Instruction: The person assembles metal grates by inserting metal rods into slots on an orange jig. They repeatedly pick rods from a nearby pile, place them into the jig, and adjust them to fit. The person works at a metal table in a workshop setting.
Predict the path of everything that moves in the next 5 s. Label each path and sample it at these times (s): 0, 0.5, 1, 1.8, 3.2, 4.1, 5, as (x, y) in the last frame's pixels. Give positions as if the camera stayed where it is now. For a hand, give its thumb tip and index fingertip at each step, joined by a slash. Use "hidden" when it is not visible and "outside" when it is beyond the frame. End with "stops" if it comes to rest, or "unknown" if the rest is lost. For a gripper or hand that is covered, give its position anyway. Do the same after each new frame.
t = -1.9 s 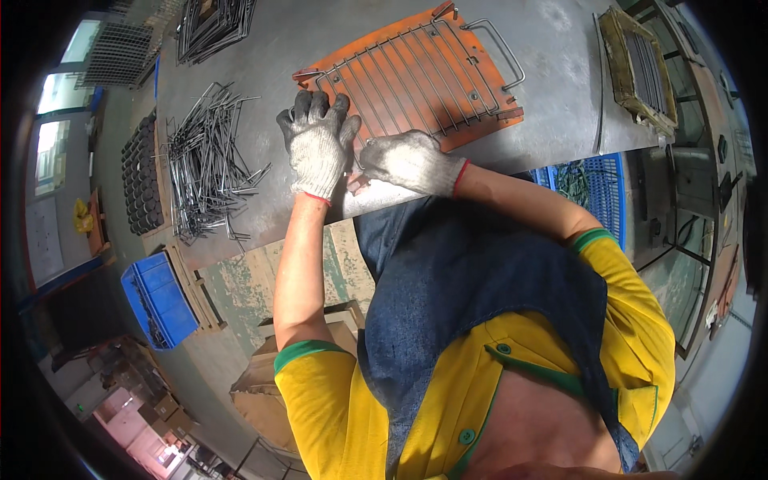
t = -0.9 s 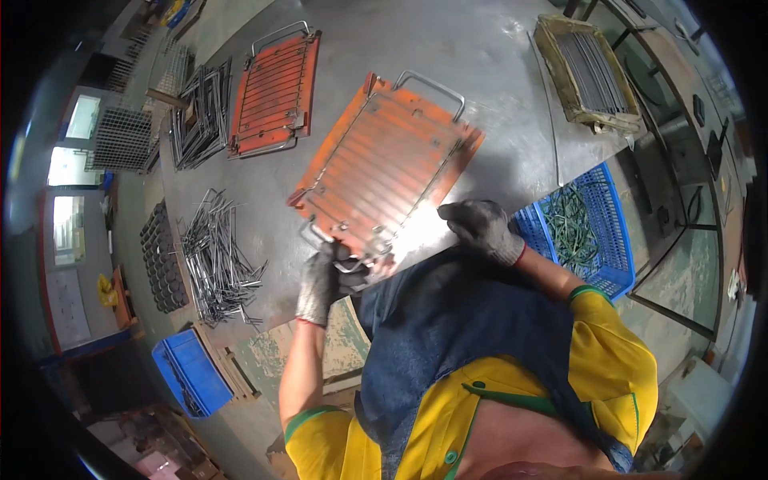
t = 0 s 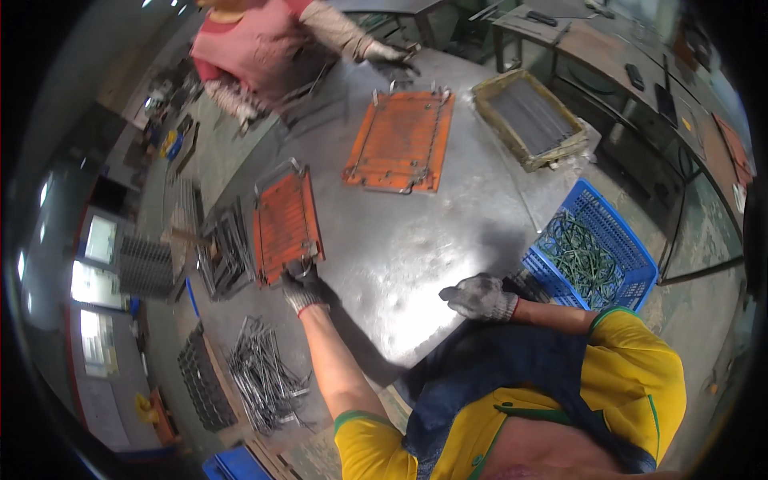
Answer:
orange jig with metal handles: (286, 224) (323, 279) (358, 294) (359, 283) (355, 282) (370, 276) (366, 277)
bundle of straight metal rods: hidden hidden hidden (510, 94) (519, 83) (454, 186) (385, 298)
left hand: (278, 279)/(282, 265) (320, 341)/(326, 330) (335, 361)/(344, 358) (324, 342)/(329, 335) (302, 332)/(312, 334) (309, 319)/(285, 319) (396, 304)/(396, 279)
right hand: (447, 311)/(442, 300) (469, 225)/(462, 210) (513, 114)/(521, 110) (514, 112)/(520, 118) (517, 91)/(519, 96) (449, 201)/(440, 199) (408, 312)/(402, 307)

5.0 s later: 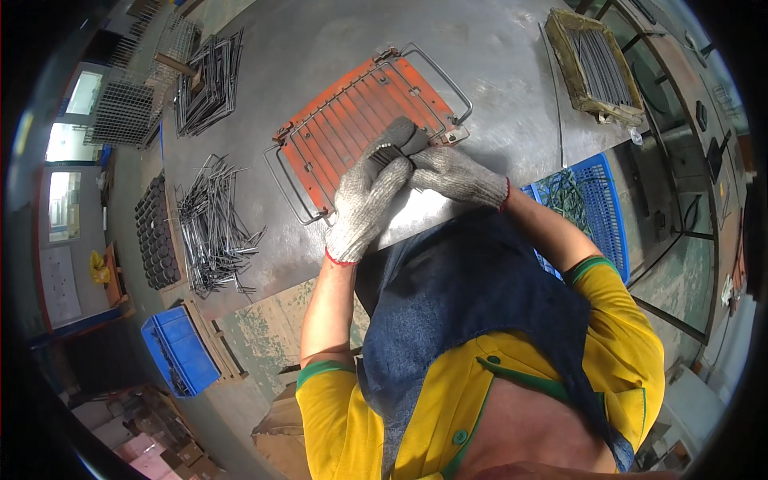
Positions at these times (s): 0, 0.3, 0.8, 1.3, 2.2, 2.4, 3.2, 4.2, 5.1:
bundle of straight metal rods: (389, 151) (390, 147) (384, 101) (386, 99) (391, 120) (379, 130) stops
left hand: (405, 158)/(413, 133) (410, 157)/(413, 155) (382, 92)/(394, 98) (391, 101)/(379, 103) (411, 113)/(402, 87) (377, 135)/(367, 110) (418, 123)/(406, 92) (405, 118)/(383, 87) (395, 131)/(387, 103)
right hand: (406, 180)/(399, 173) (411, 185)/(408, 184) (402, 122)/(394, 129) (398, 134)/(392, 133) (442, 97)/(444, 82) (441, 104)/(443, 82) (448, 106)/(447, 82) (444, 113)/(443, 85) (444, 96)/(447, 78)

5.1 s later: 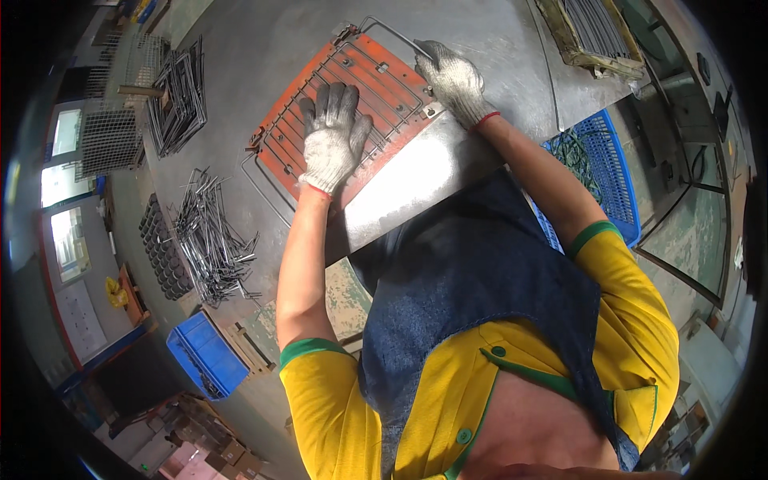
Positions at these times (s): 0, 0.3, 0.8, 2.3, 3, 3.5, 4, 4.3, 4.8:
left hand: (369, 116)/(354, 88) (380, 106)/(362, 79) (367, 115)/(347, 91) (380, 150)/(343, 117) (376, 141)/(355, 117) (278, 184)/(260, 172) (290, 192)/(274, 177) (305, 155)/(292, 140) (296, 150)/(284, 137)
right hand: (418, 67)/(419, 48) (418, 67)/(419, 49) (415, 61)/(418, 47) (421, 56)/(420, 45) outside (579, 17)/(580, 17) (579, 6)/(590, 10) (593, 9)/(598, 13) (333, 165)/(339, 160)

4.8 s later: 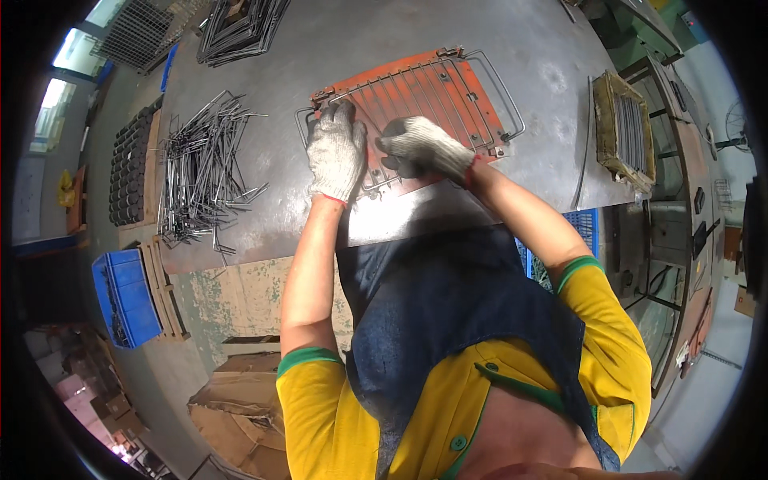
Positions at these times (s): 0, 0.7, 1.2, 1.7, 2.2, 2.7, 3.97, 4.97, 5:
bent metal rods: hidden hidden hidden (198, 158) (383, 114) (424, 106) (453, 92) (357, 121) (356, 121)
left hand: (360, 122)/(353, 105) (363, 129)/(359, 112) (237, 146)/(225, 150) (205, 143)/(202, 149) (382, 110)/(387, 112) (422, 109)/(432, 110) (439, 81)/(433, 70) (374, 134)/(369, 119) (374, 135)/(368, 121)
right hand: (386, 154)/(391, 152) (368, 156)/(372, 150) (406, 202)/(403, 185) (400, 197)/(400, 188) (391, 157)/(389, 164) (426, 133)/(421, 141) (469, 118)/(474, 129) (386, 196)/(375, 181) (385, 196)/(374, 182)

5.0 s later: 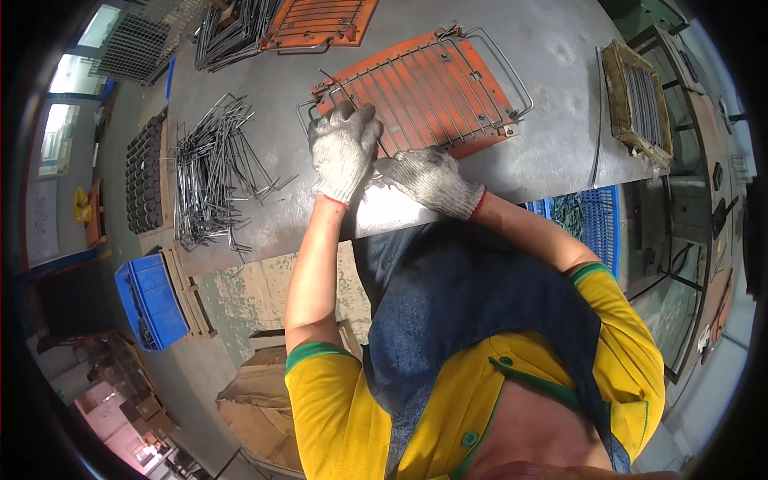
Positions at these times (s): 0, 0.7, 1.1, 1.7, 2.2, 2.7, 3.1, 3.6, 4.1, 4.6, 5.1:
orange jig with metal handles: (322, 18) (322, 18) (322, 18) (322, 18) (322, 18) (322, 18) (322, 18) (322, 18) (322, 18) outside (388, 57)
orange jig with metal handles: (414, 106) (414, 106) (414, 106) (414, 106) (414, 106) (414, 106) (422, 104) (427, 100) outside stops
bundle of straight metal rods: (414, 106) (414, 106) (414, 106) (414, 106) (414, 106) (414, 106) (418, 106) (424, 102) outside stops
bent metal rods: (358, 110) (357, 124) (358, 130) hidden hidden hidden hidden hidden hidden hidden hidden
left hand: (377, 123)/(370, 108) (370, 133)/(360, 116) (372, 125)/(363, 107) (368, 129)/(359, 110) (371, 132)/(363, 105) (362, 124)/(354, 98) (345, 105)/(336, 84) (352, 171)/(365, 186) (405, 24)/(421, 39) (287, 46)/(296, 41) (330, 121)/(348, 116)
right hand: (394, 184)/(382, 170) (370, 180)/(378, 167) (388, 182)/(388, 175) (373, 184)/(379, 176) (392, 179)/(384, 172) (393, 182)/(386, 174) (393, 183)/(386, 178) (534, 167)/(529, 149) (524, 170)/(524, 150) (522, 175)/(520, 152) (575, 122)/(576, 103)

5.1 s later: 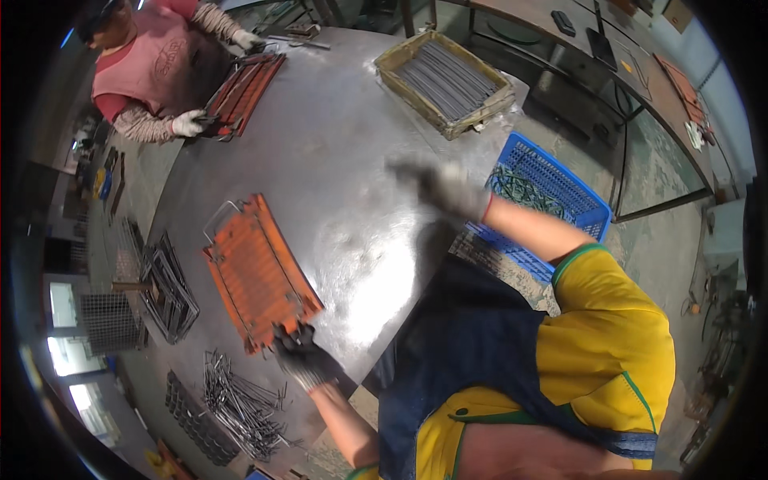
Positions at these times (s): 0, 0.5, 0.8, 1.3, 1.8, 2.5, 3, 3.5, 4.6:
orange jig with metal handles: (260, 274) (315, 289) (315, 287) (315, 286) (314, 285) (302, 298) stops
bundle of straight metal rods: hidden hidden (436, 69) (447, 77) (439, 56) (327, 298) (333, 298) (342, 298) (297, 264)
left hand: (271, 339)/(278, 325) (284, 365)/(294, 355) (268, 357)/(276, 347) (268, 357)/(277, 350) (262, 353)/(271, 353) (342, 304)/(331, 284) (350, 306)/(334, 283) (357, 303)/(348, 288) (292, 260)/(304, 252)
right hand: (408, 178)/(395, 161) (434, 91)/(434, 92) (441, 83)/(446, 90) (443, 85)/(449, 84) (432, 67)/(440, 75) (355, 300)/(355, 289) (357, 311)/(346, 303) (362, 315)/(346, 304) (345, 291)/(331, 288)

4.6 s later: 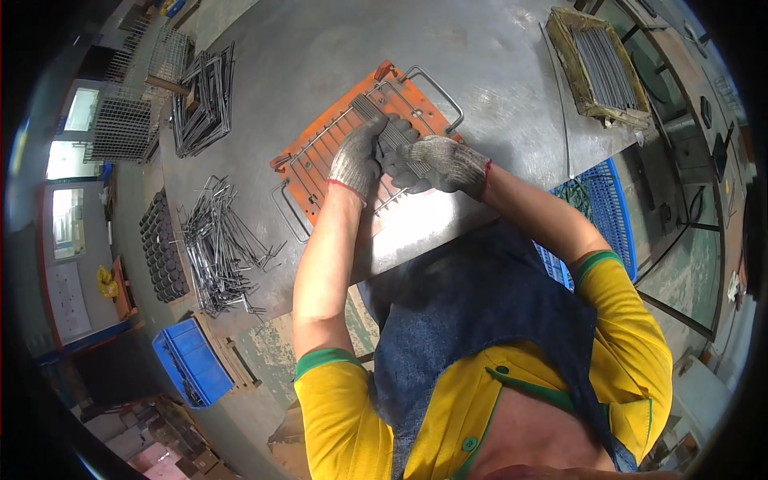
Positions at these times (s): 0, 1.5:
orange jig with metal handles: (364, 150) (380, 152)
bundle of straight metal rods: (377, 124) (385, 155)
left hand: (379, 115)/(395, 115) (388, 157)/(381, 128)
right hand: (404, 178)/(392, 166) (439, 118)/(441, 95)

